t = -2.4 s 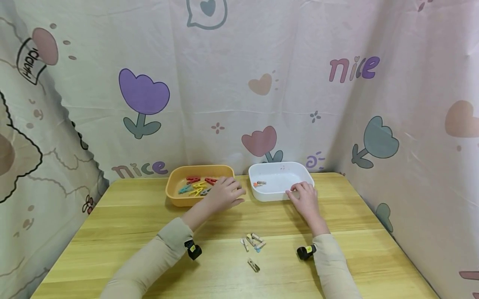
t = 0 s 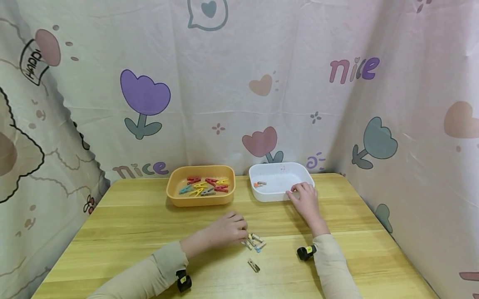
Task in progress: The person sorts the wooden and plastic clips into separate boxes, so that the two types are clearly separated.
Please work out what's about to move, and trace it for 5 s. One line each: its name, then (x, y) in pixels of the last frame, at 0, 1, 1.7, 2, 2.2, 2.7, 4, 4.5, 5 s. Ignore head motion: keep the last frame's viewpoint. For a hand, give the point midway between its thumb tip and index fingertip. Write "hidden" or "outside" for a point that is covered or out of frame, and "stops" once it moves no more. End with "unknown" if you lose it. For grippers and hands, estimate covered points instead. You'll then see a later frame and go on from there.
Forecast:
wooden clip with pink decoration: (248, 245) (252, 224) (257, 202) (257, 194) (259, 186) (259, 180) (259, 171) (259, 169) (258, 183)
left hand: (242, 240) (245, 222) (249, 201) (249, 194) (250, 190) (252, 181) (253, 172) (253, 169) (254, 167)

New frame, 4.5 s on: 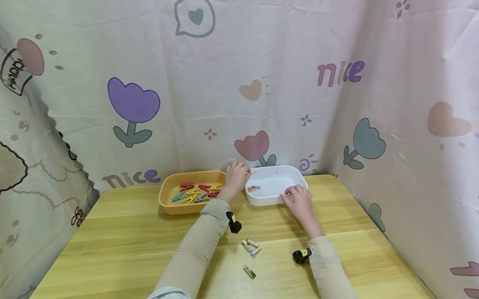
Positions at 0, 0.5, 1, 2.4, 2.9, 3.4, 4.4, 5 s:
wooden clip with pink decoration: (251, 173) (252, 187) stops
left hand: (246, 173) (247, 171) (248, 174) (241, 200) (240, 214) (239, 229) (239, 244) (239, 243)

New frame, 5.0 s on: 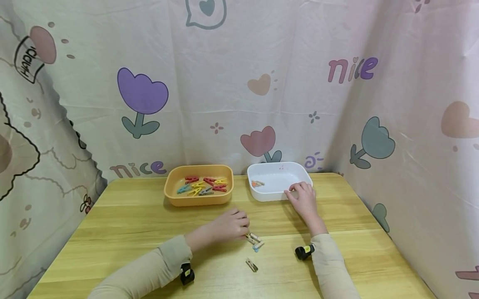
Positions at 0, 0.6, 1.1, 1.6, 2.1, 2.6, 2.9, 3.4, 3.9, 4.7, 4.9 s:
wooden clip with yellow decoration: (250, 239) (253, 227) (256, 207) (259, 193) (262, 182) (263, 171) (264, 168) (265, 165) (269, 183) stops
left hand: (242, 238) (244, 226) (247, 208) (249, 194) (254, 183) (257, 172) (259, 170) (260, 168) (260, 166) (260, 170) (261, 172)

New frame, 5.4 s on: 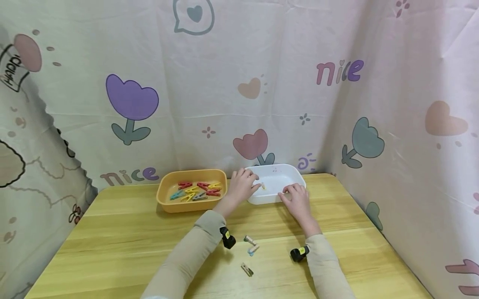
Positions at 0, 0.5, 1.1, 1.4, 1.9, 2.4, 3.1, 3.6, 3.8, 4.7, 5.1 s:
wooden clip with green decoration: (249, 240) (249, 240) (249, 240) (249, 240) (249, 240) (249, 240) (250, 239) (251, 240) (252, 239) (248, 219) (248, 209)
left hand: (255, 183) (252, 196) (247, 211) (246, 220) (243, 232) (241, 238) (244, 240) (245, 241) (245, 239) (243, 220) (244, 210)

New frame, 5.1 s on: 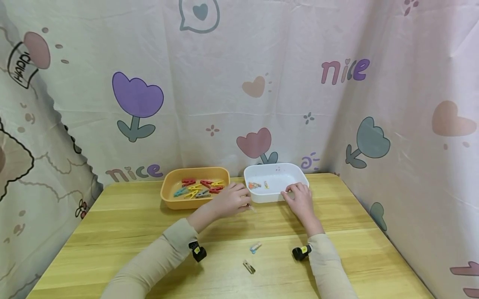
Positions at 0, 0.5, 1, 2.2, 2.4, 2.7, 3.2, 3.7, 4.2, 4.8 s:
wooden clip with green decoration: (251, 208) (254, 197) (259, 187) (269, 173) (271, 172) (273, 171) (273, 171) (264, 189) stops
left hand: (247, 209) (248, 198) (252, 189) (262, 173) (263, 173) (265, 172) (267, 173) (265, 173) (262, 174) (257, 183)

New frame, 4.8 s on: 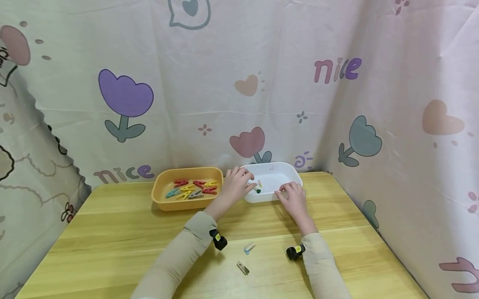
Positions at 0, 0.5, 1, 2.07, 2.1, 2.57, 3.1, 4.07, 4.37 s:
wooden clip with blue decoration: (249, 248) (249, 248) (249, 248) (249, 248) (249, 248) (251, 247) (251, 248) (252, 229) (253, 224)
left hand: (250, 183) (246, 192) (243, 203) (248, 241) (247, 242) (244, 251) (243, 251) (244, 231) (245, 224)

